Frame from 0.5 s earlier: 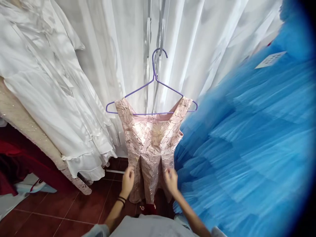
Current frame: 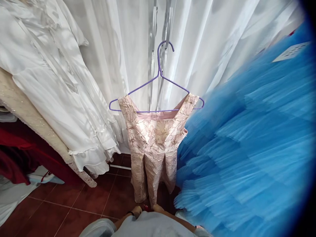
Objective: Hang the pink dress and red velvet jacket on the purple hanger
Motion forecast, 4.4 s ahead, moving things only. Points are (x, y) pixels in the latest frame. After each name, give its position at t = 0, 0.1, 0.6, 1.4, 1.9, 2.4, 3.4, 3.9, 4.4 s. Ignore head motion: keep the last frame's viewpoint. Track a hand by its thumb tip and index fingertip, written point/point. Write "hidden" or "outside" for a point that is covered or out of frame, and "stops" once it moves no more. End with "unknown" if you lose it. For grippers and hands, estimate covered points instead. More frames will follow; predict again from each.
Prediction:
red velvet jacket: (150, 194) (150, 193) (147, 187) (185, 187) (185, 179) (173, 173) (82, 124) (99, 104) (128, 126)

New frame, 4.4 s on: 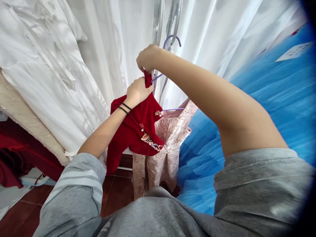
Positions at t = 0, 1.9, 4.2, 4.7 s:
red velvet jacket: (133, 125) (150, 115) (156, 124) (153, 124)
left hand: (150, 87)/(146, 86) (133, 93)/(131, 101) unknown

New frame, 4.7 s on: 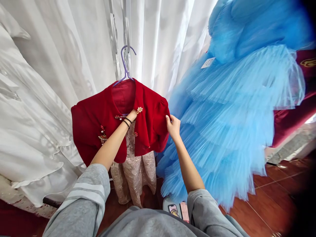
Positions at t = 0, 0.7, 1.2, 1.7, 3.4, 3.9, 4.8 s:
red velvet jacket: (126, 124) (127, 117) (130, 119) (132, 119) hidden hidden (131, 122)
right hand: (168, 114)/(169, 120) (146, 138)/(154, 128) (130, 135)/(141, 122) (122, 132)/(121, 129) unknown

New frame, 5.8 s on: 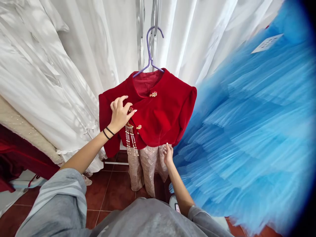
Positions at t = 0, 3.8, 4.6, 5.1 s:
pink brocade dress: (147, 161) (154, 148) (145, 166) (143, 164)
red velvet jacket: (148, 113) (148, 208) (148, 208) hidden
left hand: (135, 110)/(132, 106) (116, 91)/(115, 87) (133, 164)/(132, 161) unknown

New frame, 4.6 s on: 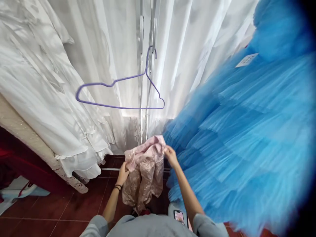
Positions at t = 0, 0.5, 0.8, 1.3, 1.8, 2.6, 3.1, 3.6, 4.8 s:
pink brocade dress: (144, 170) (142, 168) (141, 167) (139, 164) (142, 159) (153, 135) (152, 140) (146, 141) (148, 140)

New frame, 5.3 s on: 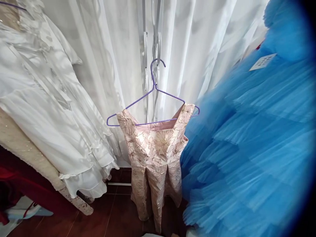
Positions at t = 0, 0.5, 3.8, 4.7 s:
red velvet jacket: hidden (156, 212) (118, 186) (78, 177)

